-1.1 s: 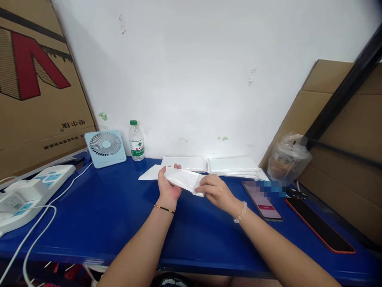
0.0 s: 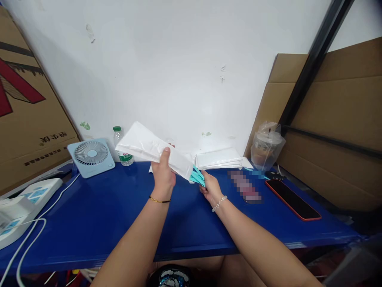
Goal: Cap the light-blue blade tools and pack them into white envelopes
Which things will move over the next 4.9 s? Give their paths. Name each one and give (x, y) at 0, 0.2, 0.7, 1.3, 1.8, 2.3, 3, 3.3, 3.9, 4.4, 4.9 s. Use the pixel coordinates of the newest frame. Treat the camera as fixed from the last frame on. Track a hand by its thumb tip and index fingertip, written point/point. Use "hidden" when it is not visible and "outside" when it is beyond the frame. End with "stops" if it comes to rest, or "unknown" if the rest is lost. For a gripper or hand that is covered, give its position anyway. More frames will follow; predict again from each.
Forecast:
white padded envelope: (154, 149) (126, 148) (138, 197) stops
bunch of light-blue blade tools: (198, 177) (195, 178) (196, 196) (198, 194) stops
left hand: (168, 149)/(165, 144) (143, 143)/(139, 138) (157, 203)/(155, 182) (194, 182)/(194, 185) (188, 182)/(187, 179) (195, 191)/(192, 192) (192, 187)/(193, 185) (196, 184)/(196, 182) (194, 188)/(195, 182) (198, 189)/(197, 187) (194, 186)/(192, 186)
right hand: (202, 170)/(204, 179) (206, 168)/(208, 178) (203, 179)/(207, 187) (201, 171)/(207, 182) (207, 173)/(214, 179) (202, 189)/(206, 188) (207, 190)/(208, 188) (204, 185)/(207, 185) (210, 183)/(211, 182) (209, 193)/(211, 192) (212, 182)/(213, 183)

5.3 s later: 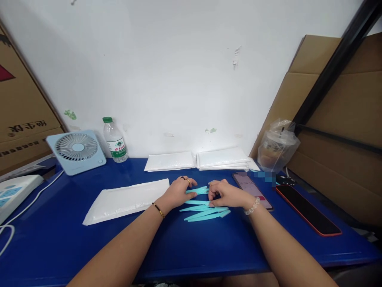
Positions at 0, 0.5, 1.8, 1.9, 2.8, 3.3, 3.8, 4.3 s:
bunch of light-blue blade tools: (205, 208) (205, 208) (205, 208) (202, 198) (202, 193) (204, 193) (201, 191) (199, 191)
left hand: (197, 193)/(197, 187) (195, 189)/(194, 190) (200, 195)/(200, 187) (202, 196)/(202, 189) (198, 197)/(200, 189) (203, 198)/(202, 196) (197, 196)/(199, 188) (204, 205)/(201, 203)
right hand: (210, 206)/(213, 203) (216, 185)/(218, 185) (218, 212)/(219, 208) (214, 206)/(216, 205) (224, 212)/(223, 204) (215, 198)/(216, 199) (223, 222)/(222, 214) (216, 208)/(214, 208)

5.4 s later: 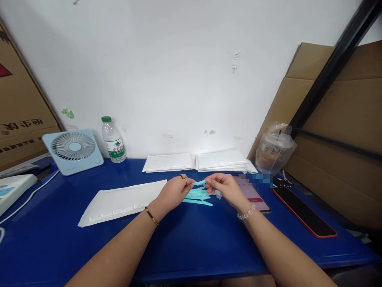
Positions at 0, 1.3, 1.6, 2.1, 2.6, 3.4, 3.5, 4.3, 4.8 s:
small clear plastic caps: (217, 194) (215, 188) (215, 186) (213, 188) (213, 187) (213, 187) (212, 186) (208, 184) (211, 186)
left hand: (193, 185)/(197, 184) (196, 195)/(194, 198) (193, 187)/(190, 189) (192, 185)/(191, 187) (195, 200)/(194, 195) (194, 195)/(191, 198) (195, 195)/(192, 197) (189, 180)/(188, 183) (191, 190)/(190, 187)
right hand: (207, 181)/(205, 183) (219, 183)/(217, 184) (219, 174)/(219, 179) (212, 180)/(212, 186) (221, 193)/(220, 194) (217, 189)/(214, 188) (215, 189)/(212, 189) (212, 185)/(203, 172) (221, 192)/(219, 193)

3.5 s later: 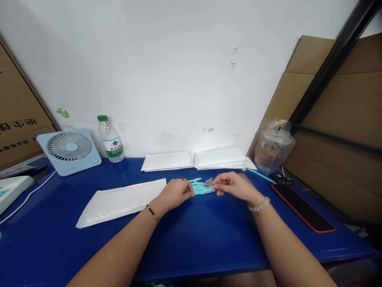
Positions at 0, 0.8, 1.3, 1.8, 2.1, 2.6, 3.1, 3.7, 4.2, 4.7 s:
left hand: (194, 193)/(191, 196) (188, 179)/(187, 181) (190, 188)/(189, 186) (188, 185)/(187, 187) (187, 184)/(186, 186) (187, 182)/(187, 184) (187, 188)/(187, 187) (186, 183)/(185, 187) (188, 180)/(188, 183) (189, 180)/(188, 183)
right hand: (214, 187)/(211, 187) (211, 183)/(202, 170) (220, 189)/(218, 191) (219, 183)/(218, 186) (217, 181)/(215, 184) (213, 181)/(210, 182) (215, 188)/(214, 188) (212, 186)/(211, 188) (212, 181)/(207, 179) (218, 181)/(214, 179)

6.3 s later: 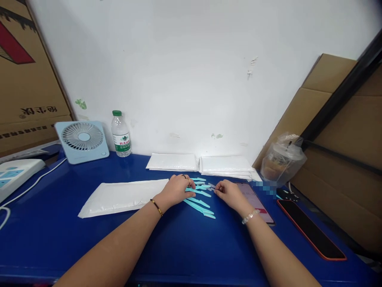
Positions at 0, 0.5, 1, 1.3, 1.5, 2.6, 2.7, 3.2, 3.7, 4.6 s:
left hand: (194, 194)/(194, 190) (192, 187)/(190, 189) (195, 191)/(193, 192) (196, 202)/(195, 203) (197, 207)/(195, 205) (194, 189)/(192, 183) (196, 197)/(194, 190) (195, 195)/(195, 197) (186, 179)/(185, 181) (190, 183)/(189, 186)
right hand: (217, 191)/(217, 191) (216, 188)/(213, 189) (213, 188)/(209, 188) (215, 187)/(214, 187) (216, 187)/(215, 189) (213, 195)/(212, 193) (212, 208)/(212, 205) (213, 196)/(210, 195) (210, 189)/(207, 187) (217, 184)/(216, 182)

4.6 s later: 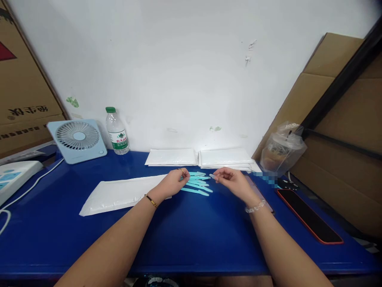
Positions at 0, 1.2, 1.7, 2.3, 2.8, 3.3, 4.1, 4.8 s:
white padded envelope: (125, 195) (125, 195) (125, 195) (125, 195) (126, 196) (158, 161) (184, 184) (189, 192)
bunch of light-blue blade tools: (196, 183) (196, 184) (199, 192) (207, 192) (232, 192) (237, 183) hidden outside
left hand: (190, 178)/(189, 180) (193, 193)/(192, 174) (194, 198)/(196, 190) (220, 214)/(214, 210) (149, 216)/(158, 173) (149, 135)/(160, 137) (179, 170)/(190, 170) (185, 175)/(190, 185)
right hand: (216, 177)/(215, 175) (201, 199)/(200, 170) (205, 197)/(201, 191) (206, 206)/(203, 172) (223, 180)/(222, 179) (212, 192)/(214, 177) (270, 177)/(245, 184) (204, 271)/(197, 256)

